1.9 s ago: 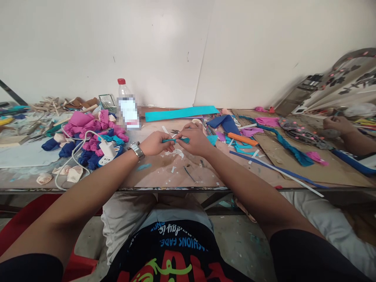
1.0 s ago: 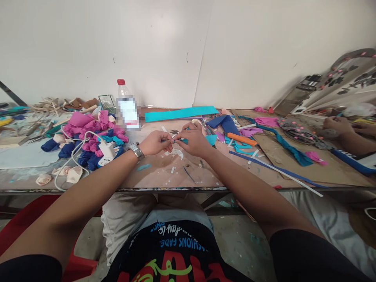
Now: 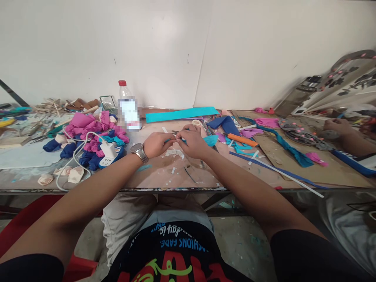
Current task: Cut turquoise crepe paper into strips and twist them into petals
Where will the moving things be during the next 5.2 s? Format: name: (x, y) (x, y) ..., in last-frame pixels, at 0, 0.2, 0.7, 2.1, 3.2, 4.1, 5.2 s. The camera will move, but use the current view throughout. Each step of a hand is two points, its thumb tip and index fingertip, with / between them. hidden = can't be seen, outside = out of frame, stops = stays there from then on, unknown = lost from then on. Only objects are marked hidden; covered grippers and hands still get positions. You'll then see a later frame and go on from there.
left hand: (174, 141)/(174, 142) (174, 141)/(174, 143) (176, 143)/(174, 147) (177, 144)/(175, 148) (176, 145)/(175, 148) (179, 142)/(175, 147) (173, 143)/(171, 149)

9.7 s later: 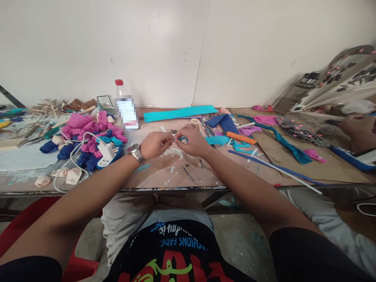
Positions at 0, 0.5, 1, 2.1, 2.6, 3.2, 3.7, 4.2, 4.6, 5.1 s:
left hand: (172, 142)/(171, 144) (177, 137)/(173, 145) (175, 139)/(171, 145) (177, 139)/(172, 145) (174, 140)/(171, 146) (172, 138)/(172, 138) (174, 138)/(173, 140) (175, 136)/(172, 137) stops
right hand: (177, 141)/(177, 141) (176, 140)/(176, 141) (174, 140)/(175, 141) (174, 140)/(175, 140) (175, 139)/(175, 140) (174, 138)/(175, 139) (176, 139)/(176, 139) (175, 137)/(175, 137) (173, 134)/(175, 136) (172, 134)/(174, 135)

